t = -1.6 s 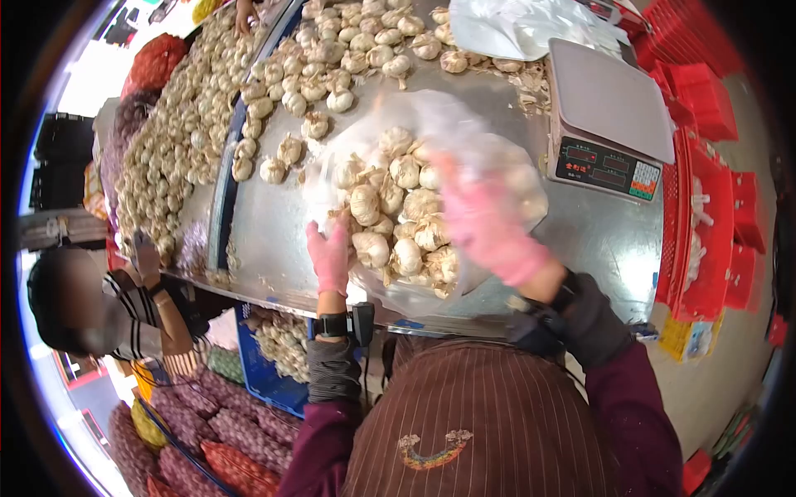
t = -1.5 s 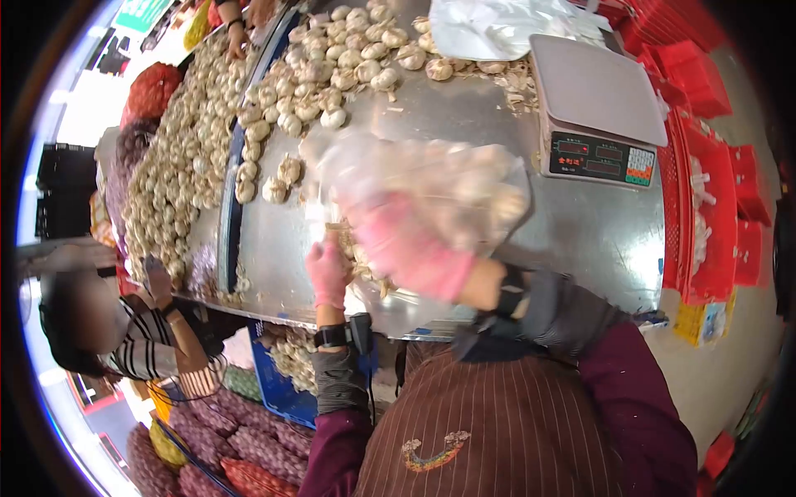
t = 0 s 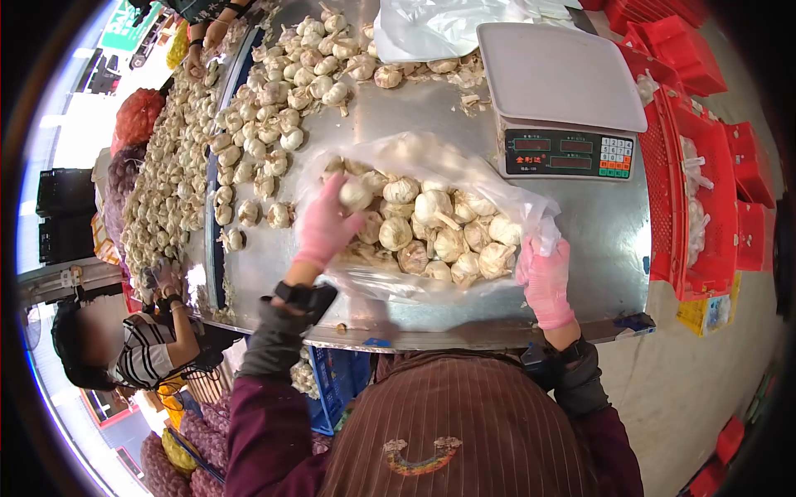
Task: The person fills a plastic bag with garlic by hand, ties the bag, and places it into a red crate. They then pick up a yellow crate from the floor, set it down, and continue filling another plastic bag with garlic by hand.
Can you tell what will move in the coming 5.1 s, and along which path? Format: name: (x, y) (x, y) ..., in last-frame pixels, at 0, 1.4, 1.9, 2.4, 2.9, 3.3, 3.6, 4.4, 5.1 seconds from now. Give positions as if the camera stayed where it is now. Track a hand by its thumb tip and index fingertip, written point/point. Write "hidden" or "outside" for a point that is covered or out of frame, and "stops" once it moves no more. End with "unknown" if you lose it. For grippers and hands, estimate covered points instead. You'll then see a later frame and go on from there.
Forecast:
clear plastic bag of garlic: (429, 224) (348, 231) (355, 224) (364, 235) (369, 225) (317, 235) (387, 226) (396, 229) (361, 237)
left hand: (364, 205)/(350, 180) (290, 266)/(273, 240) (437, 260)/(448, 227) (280, 214)/(283, 217) (307, 224)/(309, 215) (237, 214)/(245, 198) (248, 229)/(266, 205) (336, 216)/(324, 209) (256, 238)/(255, 224)
right hand: (535, 225)/(525, 242) (456, 194)/(438, 168) (482, 201)/(464, 214) (479, 207)/(465, 209) (447, 221)/(415, 204) (390, 223)/(369, 206) (505, 215)/(495, 211) (521, 199)/(516, 214) (519, 172)/(490, 174)

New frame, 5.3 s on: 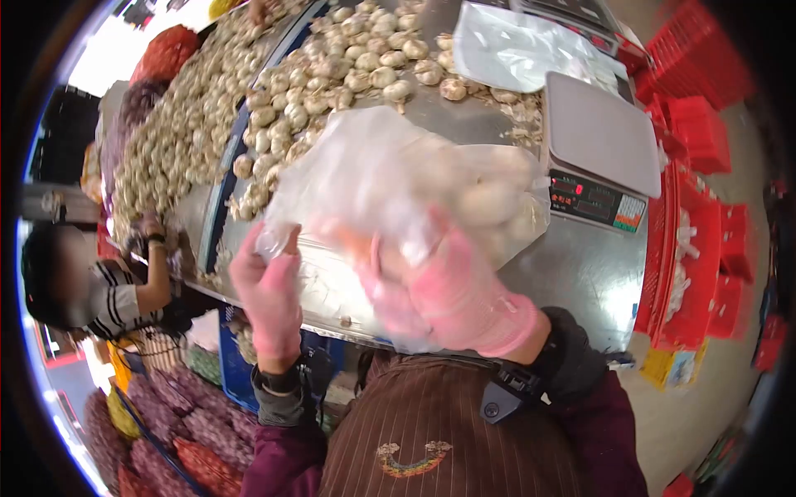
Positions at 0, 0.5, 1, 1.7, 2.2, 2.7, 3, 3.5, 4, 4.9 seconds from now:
clear plastic bag of garlic: (410, 199) (391, 226) (425, 212) (404, 234) (406, 225) (457, 217) (467, 232) (482, 220) (474, 225) (401, 224)
left hand: (287, 250)/(281, 217) (312, 251)/(291, 220) (470, 265)/(492, 235) (303, 209)/(304, 208) (343, 223)/(341, 220) (346, 168)/(357, 158) (323, 195)/(328, 173) (505, 279)/(514, 259) (441, 211)/(452, 195) (316, 250)/(314, 239)
right hand: (435, 224)/(399, 222) (520, 193)/(497, 180) (538, 209)/(525, 212) (441, 201)/(427, 204) (483, 192)/(473, 198) (552, 209)/(531, 211) (552, 238)/(544, 234) (574, 232)/(562, 223) (569, 229)/(558, 225) (487, 185)/(444, 179)

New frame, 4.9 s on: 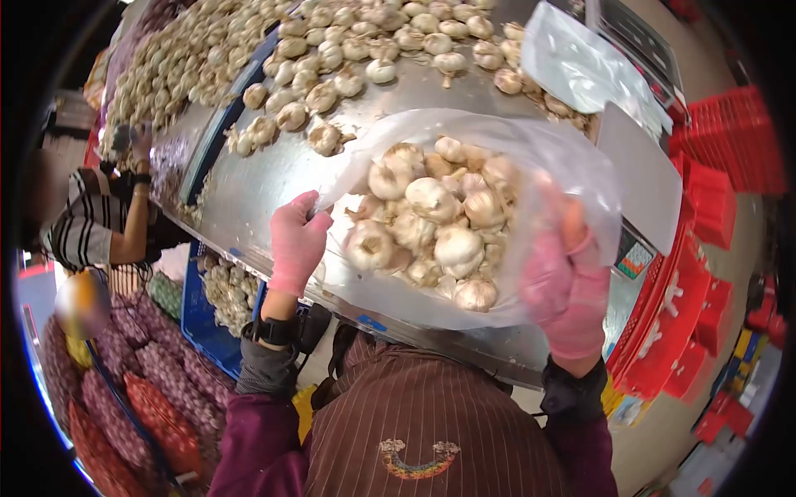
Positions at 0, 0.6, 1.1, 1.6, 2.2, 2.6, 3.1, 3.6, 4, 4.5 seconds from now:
clear plastic bag of garlic: (442, 217) (462, 230) (485, 239) (495, 224) (398, 213) (516, 239) (526, 231) (511, 243) (520, 228) (478, 205)
left hand: (322, 213)/(322, 198) (409, 204)/(435, 175) (393, 218)/(385, 185) (343, 86)/(323, 68) (298, 153)/(305, 148) (538, 259)/(556, 218) (533, 287)/(558, 266) (418, 226)/(435, 211) (483, 242)/(504, 204) (339, 209)/(329, 178)
right hand: (571, 219)/(521, 191) (581, 239)/(557, 210) (598, 262)/(583, 236) (643, 258)/(616, 221) (472, 191)/(442, 180) (585, 273)/(582, 279) (600, 286)/(593, 288) (608, 279)/(600, 267) (606, 274)/(600, 260) (561, 222)/(536, 203)

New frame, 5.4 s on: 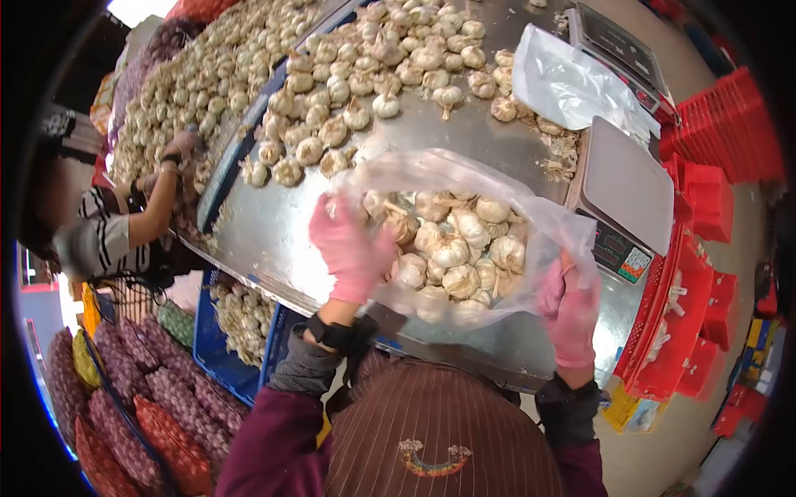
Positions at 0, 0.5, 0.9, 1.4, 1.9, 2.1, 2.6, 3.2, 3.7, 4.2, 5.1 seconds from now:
clear plastic bag of garlic: (448, 242) (487, 247) (502, 319) (470, 300) (461, 288) (459, 279) (459, 293) (468, 287) (464, 285) (474, 287) (400, 473)
left hand: (382, 222)/(340, 190) (151, 213)/(192, 184) (572, 359)/(624, 324) (536, 299)/(534, 293) (447, 201)/(446, 204) (434, 180)/(430, 186) (499, 288)/(509, 279) (495, 250)/(502, 257) (499, 307)/(531, 282) (517, 389)/(528, 347) outside/(440, 494)
right hand: (575, 249)/(557, 244) (761, 351)/(765, 273) (552, 351)/(531, 337) (519, 329)/(519, 317) (520, 355)/(529, 358) (562, 333)/(543, 357) (511, 274)/(501, 254) (486, 313)/(498, 311) (514, 350)/(508, 352) (531, 318)/(529, 297) outside/(502, 493)

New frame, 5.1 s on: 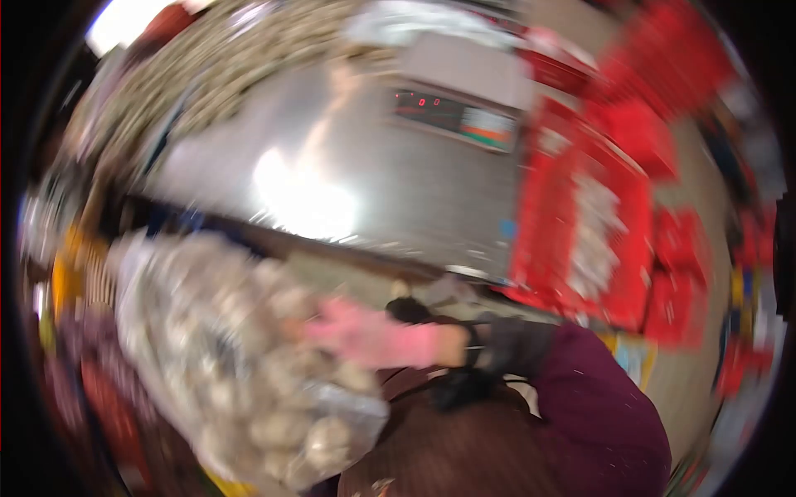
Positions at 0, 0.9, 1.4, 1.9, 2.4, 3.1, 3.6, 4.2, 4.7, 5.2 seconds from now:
clear plastic bag of garlic: (236, 354) (609, 217) (608, 205) stops
thin clear plastic bag: hidden hidden hidden outside (413, 10) outside outside (264, 30) (198, 104) (194, 96)
left hand: (238, 375)/(235, 340) (651, 210)/(654, 205) (546, 163)/(543, 159) (191, 240)/(195, 238) (129, 170)/(134, 171) (356, 22)/(354, 23) outside/(373, 2) (207, 44)/(210, 46) (155, 160)/(158, 164) (160, 154)/(162, 157)
right hand: (294, 343)/(286, 325) (658, 351)/(648, 341) (655, 251)/(645, 247) (396, 61)/(398, 75) (367, 41)/(374, 38) (372, 19)/(374, 24) (405, 15)/(412, 11) (443, 34)/(449, 37) (249, 90)/(262, 95) (214, 77)/(217, 83)

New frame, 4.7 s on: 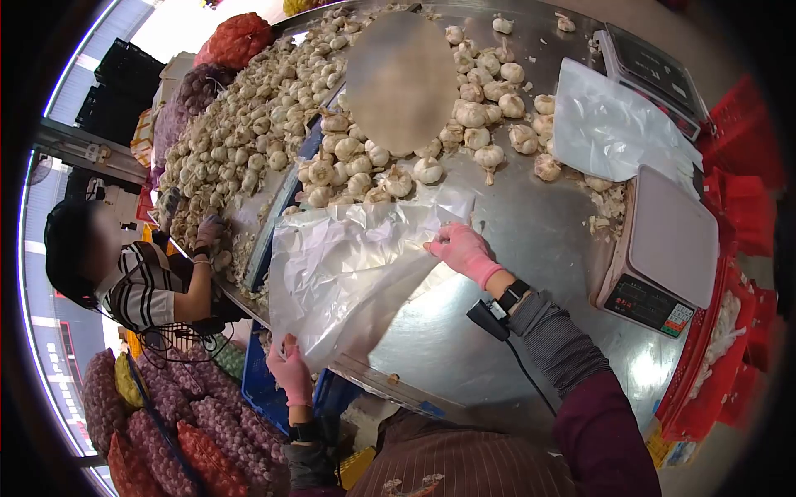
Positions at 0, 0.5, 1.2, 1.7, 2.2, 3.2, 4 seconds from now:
thin clear plastic bag: (348, 267) (341, 261) (531, 352) (539, 366) (485, 344) (434, 335) (461, 337)
garlic bulb: hidden hidden hidden hidden hidden (383, 239) (417, 354)
garlic bulb: hidden hidden hidden hidden hidden (395, 173) (497, 361)
left hand: (289, 335)/(293, 334) (282, 295)/(285, 296) (544, 350)/(535, 363) (367, 256)/(374, 263) (398, 340)/(408, 318) (397, 250)/(389, 232) (412, 372)/(425, 357)
right hand: (430, 241)/(446, 243) (399, 280)/(402, 281) (567, 348)/(560, 344) (639, 375)/(681, 352) (583, 364)/(571, 354) (395, 190)/(384, 182) (489, 369)/(490, 352)

